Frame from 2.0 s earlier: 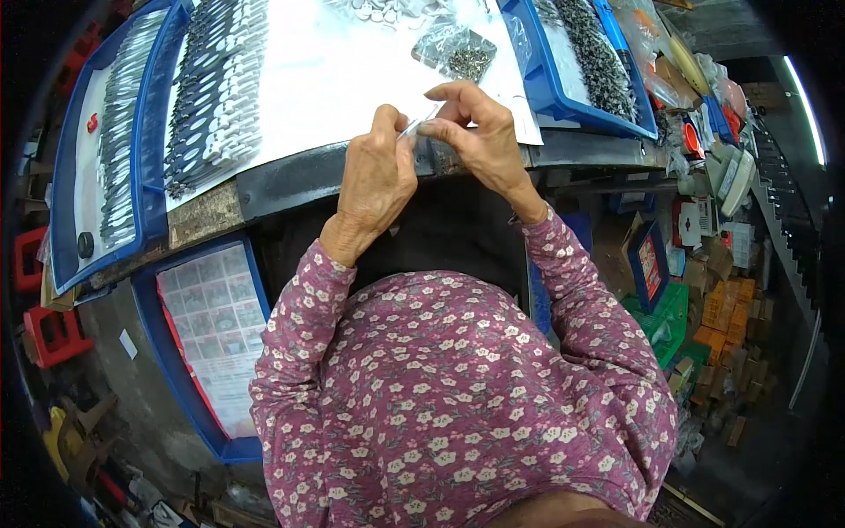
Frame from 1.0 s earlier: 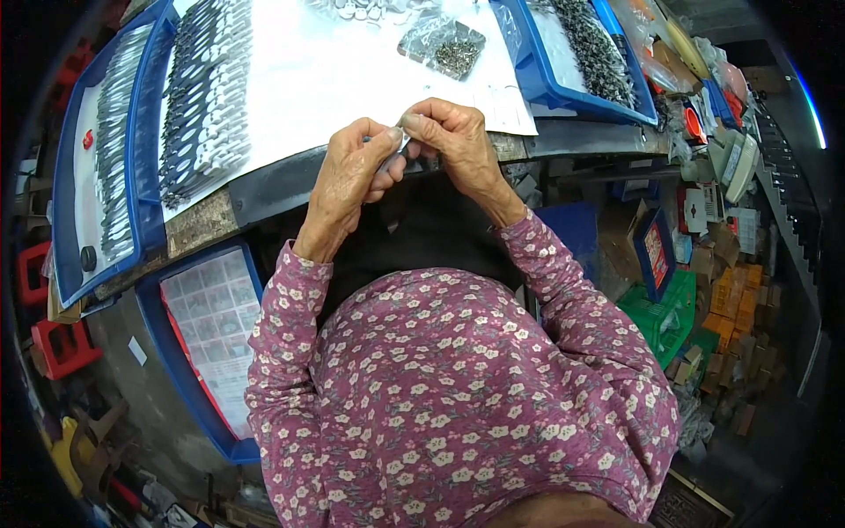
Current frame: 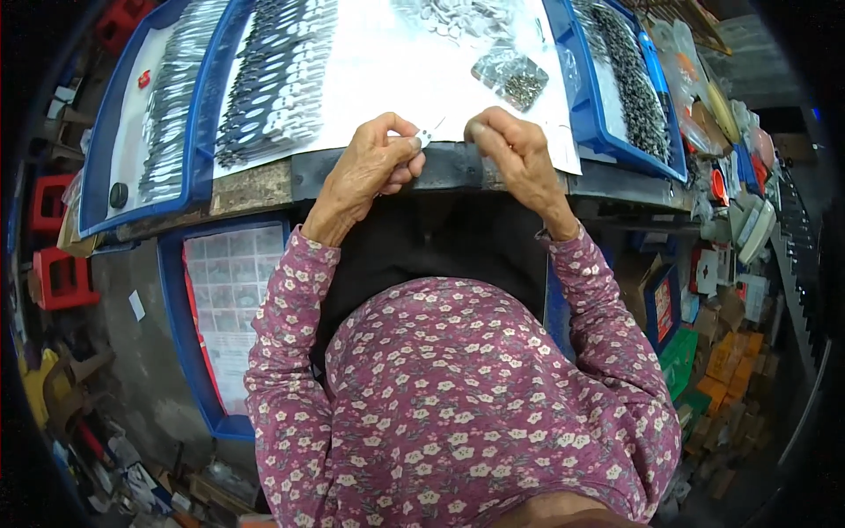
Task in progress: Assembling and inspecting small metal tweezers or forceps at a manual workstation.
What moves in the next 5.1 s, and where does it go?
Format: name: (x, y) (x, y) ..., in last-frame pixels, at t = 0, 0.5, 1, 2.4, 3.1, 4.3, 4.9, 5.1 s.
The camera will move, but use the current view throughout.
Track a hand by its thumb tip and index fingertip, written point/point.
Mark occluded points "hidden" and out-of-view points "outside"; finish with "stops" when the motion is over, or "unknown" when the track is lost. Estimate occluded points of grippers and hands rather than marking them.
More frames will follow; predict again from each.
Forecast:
metal compass with white cap: (419, 141) (382, 142) (368, 117) hidden hidden hidden hidden hidden
pointed silver metal leg: hidden hidden hidden hidden hidden outside (484, 12) outside
left hand: (419, 138)/(417, 139) (380, 139)/(382, 128) (350, 114)/(358, 87) (148, 243)/(142, 224) (118, 185)/(119, 179) (150, 15)/(157, 12) outside outside
right hand: (480, 125)/(473, 134) (409, 142)/(383, 124) (396, 117)/(380, 103) (253, 72)/(248, 69) (390, 185)/(378, 181) (638, 44)/(638, 31) (639, 29)/(643, 25) (680, 33)/(682, 32)

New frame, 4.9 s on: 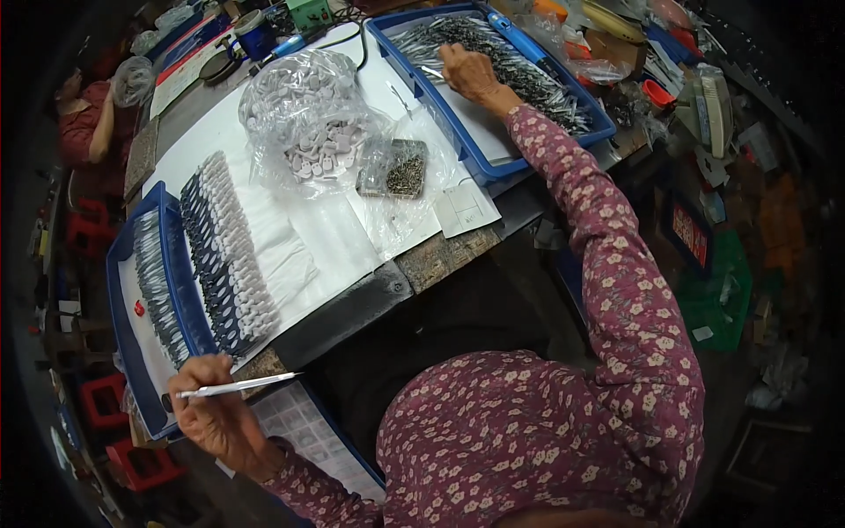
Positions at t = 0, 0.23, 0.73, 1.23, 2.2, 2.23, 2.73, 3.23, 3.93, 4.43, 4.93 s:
pointed silver metal leg: (240, 385) (231, 393) (299, 381) (329, 391) (335, 387) (335, 387) (336, 381) (323, 342) (321, 356) stops
silver metal leg with clamp screw: hidden (474, 47) (329, 332) (338, 386) (340, 385) (340, 385) (338, 378) (324, 334) (324, 353) stops
left hand: (188, 395)/(197, 391) (207, 407)/(214, 384) (291, 367)/(294, 359) (308, 367)/(310, 362) (317, 365)/(320, 364) (318, 366)/(321, 365) (329, 359)/(334, 360) (327, 341)/(324, 341) (325, 359)/(321, 359) unknown
right hand: (450, 68)/(450, 60) (466, 53)/(469, 47) (327, 342)/(331, 330) (324, 379)/(310, 352) (328, 363)/(317, 349) (327, 360)/(316, 348) (333, 351)/(327, 346) (324, 318)/(321, 315) (311, 230)/(311, 221) (325, 327)/(322, 314) (337, 331)/(332, 326)

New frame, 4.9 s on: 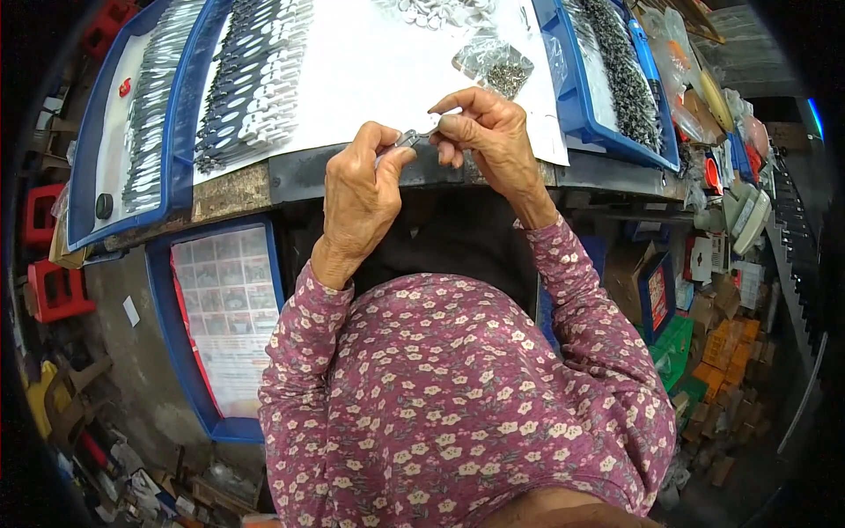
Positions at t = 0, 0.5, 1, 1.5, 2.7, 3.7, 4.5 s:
pointed silver metal leg: (399, 143) (394, 157) (391, 224) hidden hidden hidden (427, 234)
silver metal leg with clamp screw: (407, 140) (400, 156) (393, 224) hidden hidden hidden hidden
white plastic cap with stem: (437, 120) (424, 143) (411, 217) (422, 287) (424, 307) (426, 304) (447, 228)
left hand: (404, 151)/(394, 146) (396, 166)/(389, 160) (394, 228)/(390, 220) (417, 293)/(412, 284) (421, 312)/(416, 303) (417, 308)/(414, 303) (440, 238)/(436, 229)
right hand: (447, 117)/(435, 111) (441, 139)/(429, 132) (425, 220)/(417, 212) (429, 295)/(429, 282) (429, 314)/(427, 302) (431, 309)/(429, 301) (523, 127)/(518, 121)

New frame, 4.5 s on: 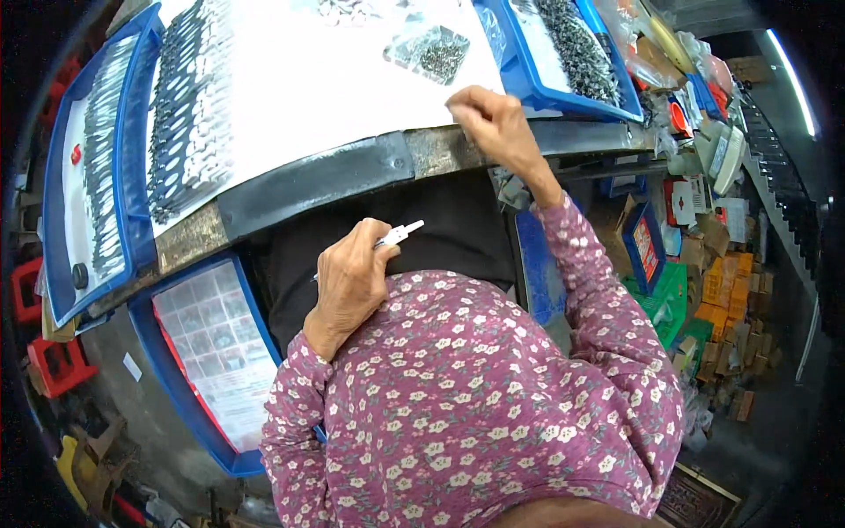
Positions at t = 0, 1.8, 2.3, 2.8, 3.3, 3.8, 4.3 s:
pointed silver metal leg: (378, 246) hidden hidden hidden (339, 195) hidden hidden
white plastic cap with stem: (397, 235) (328, 157) (329, 157) (343, 161) (350, 162) (358, 151) (349, 147)
left hand: (392, 246)/(386, 239) (326, 170)/(322, 165) (324, 171)/(317, 164) (338, 172)/(334, 167) (343, 164)/(346, 173) (354, 152)/(350, 167) (348, 157)/(343, 160)
right hand: (458, 111)/(453, 105) (344, 152)/(350, 161) (339, 154)/(347, 161) (351, 137)/(341, 148) (356, 144)/(348, 152) (417, 82)/(410, 86) (438, 54)/(439, 52)

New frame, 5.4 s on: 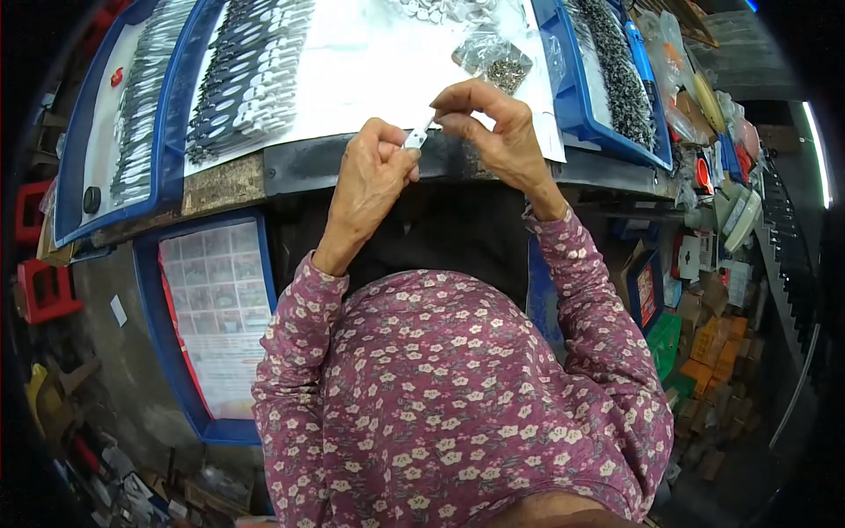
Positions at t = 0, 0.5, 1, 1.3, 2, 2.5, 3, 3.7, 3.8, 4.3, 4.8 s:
pointed silver metal leg: hidden hidden hidden hidden hidden (408, 171) (374, 175) (249, 91) (226, 75) hidden hidden
silver metal leg with clamp screw: hidden hidden hidden hidden hidden (410, 172) (377, 176) (252, 90) (229, 73) hidden hidden
white plastic cap with stem: (417, 137) (405, 144) (418, 144) (420, 143) (419, 141) (421, 150) (390, 149) (298, 70) (275, 54) hidden hidden
left hand: (414, 151)/(406, 149) (402, 154)/(395, 145) (411, 158)/(402, 148) (410, 157)/(406, 148) (420, 144)/(414, 148) (413, 143)/(413, 153) (381, 144)/(380, 154) (285, 156)/(270, 111) (309, 172)/(305, 138) (323, 189)/(318, 169) (249, 244)/(244, 234)
right hand: (449, 118)/(440, 105) (425, 141)/(419, 118) (433, 147)/(420, 124) (435, 147)/(421, 123) (432, 128)/(419, 130) (429, 133)/(419, 138) (405, 148)/(389, 133) (306, 73)/(307, 62) (277, 55)/(281, 46) (214, 68)/(215, 55) (257, 51)/(216, 53)

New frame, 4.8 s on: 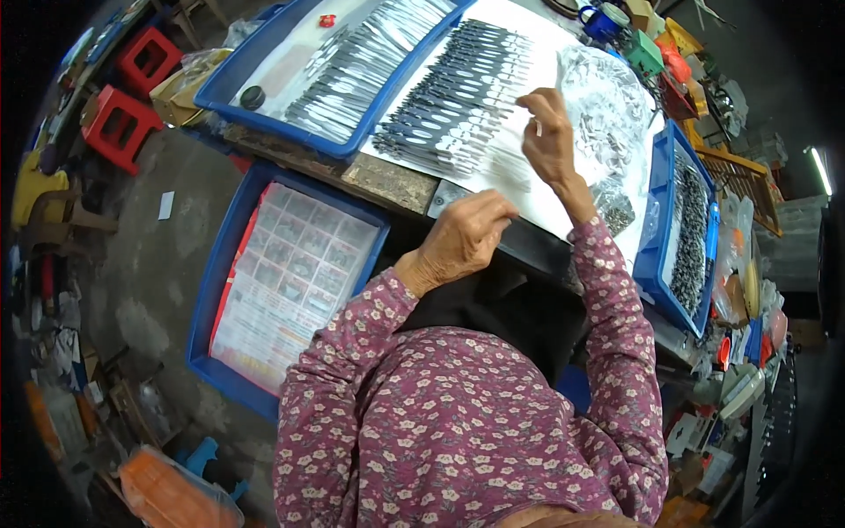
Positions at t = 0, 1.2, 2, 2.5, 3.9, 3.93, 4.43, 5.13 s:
pointed silver metal leg: hidden hidden (422, 69) (516, 58) (587, 244) (586, 245) (581, 249) (569, 254)
silver metal leg with clamp screw: hidden hidden (703, 203) (707, 191) (593, 234) (591, 235) (585, 248) (572, 256)
left hand: (500, 216)/(507, 209) (317, 106)/(315, 93) (403, 55)/(394, 54) (504, 22)/(489, 27) (597, 218)/(591, 217) (596, 217)/(589, 216) (590, 218)/(582, 220) (582, 229)/(577, 230)
right hand: (538, 121)/(521, 104) (609, 222)/(608, 217) (709, 214)/(707, 214) (703, 206)/(705, 206) (586, 243)/(593, 212) (585, 243)/(592, 213) (585, 242)/(593, 210) (588, 237)/(578, 216)

